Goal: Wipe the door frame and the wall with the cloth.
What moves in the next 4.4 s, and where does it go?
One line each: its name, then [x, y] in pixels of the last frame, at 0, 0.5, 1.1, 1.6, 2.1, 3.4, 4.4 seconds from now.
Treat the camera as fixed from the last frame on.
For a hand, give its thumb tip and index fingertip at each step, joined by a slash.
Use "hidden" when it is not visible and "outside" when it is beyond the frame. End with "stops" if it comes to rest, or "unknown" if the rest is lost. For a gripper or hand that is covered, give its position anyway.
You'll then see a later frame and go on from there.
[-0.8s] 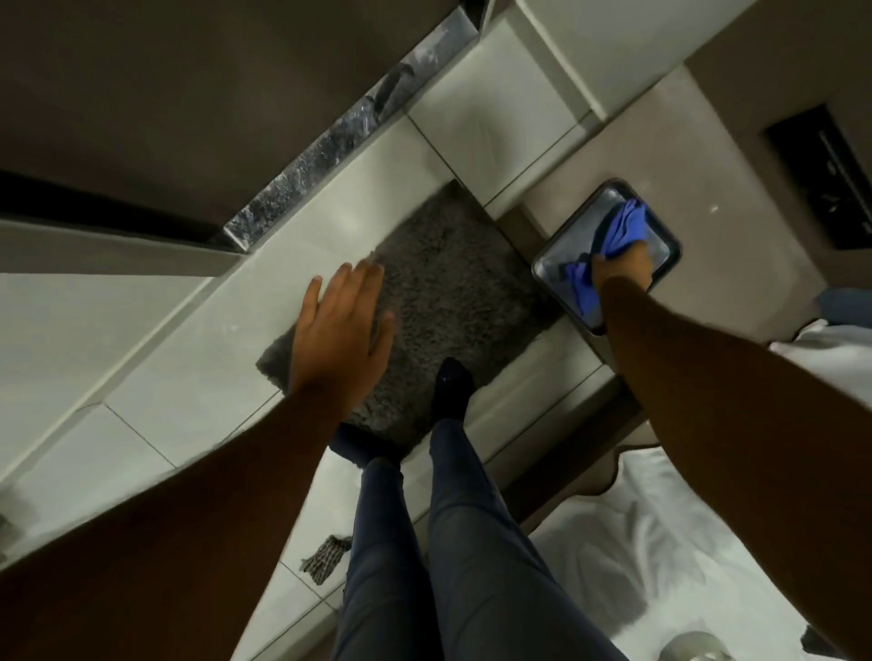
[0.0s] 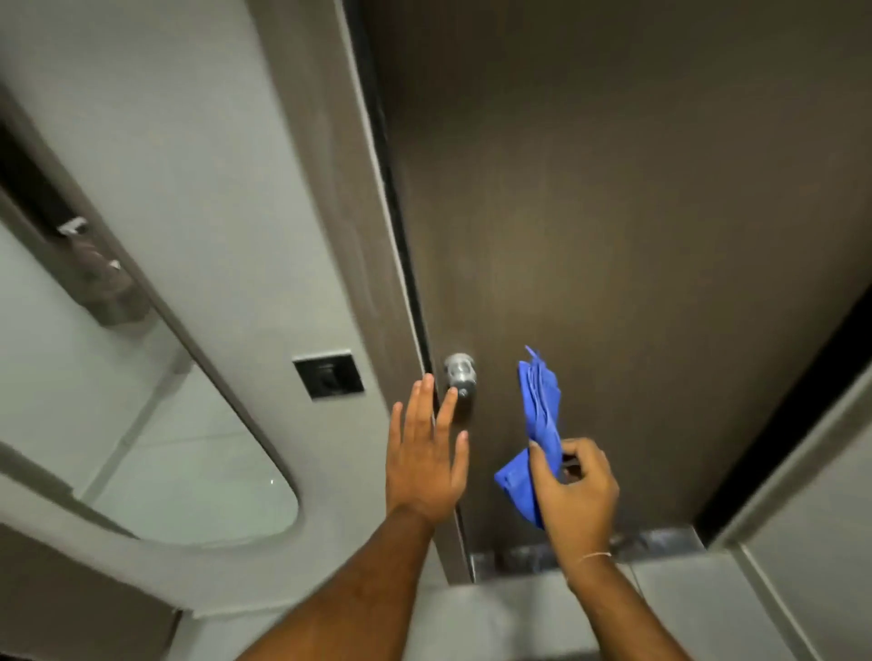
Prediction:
blue cloth: [535, 436] [366, 241] [312, 129] outside [303, 40] [314, 26] outside
left hand: [459, 430]/[444, 382] [269, 189]/[229, 130] [272, 88]/[208, 1] [259, 101]/[219, 12] [258, 92]/[219, 21] [251, 98]/[219, 25] [515, 483]/[515, 435]
right hand: [535, 452]/[551, 465] [391, 250]/[393, 253] [305, 177]/[296, 72] outside [309, 120]/[290, 22] [331, 53]/outside outside/[755, 638]

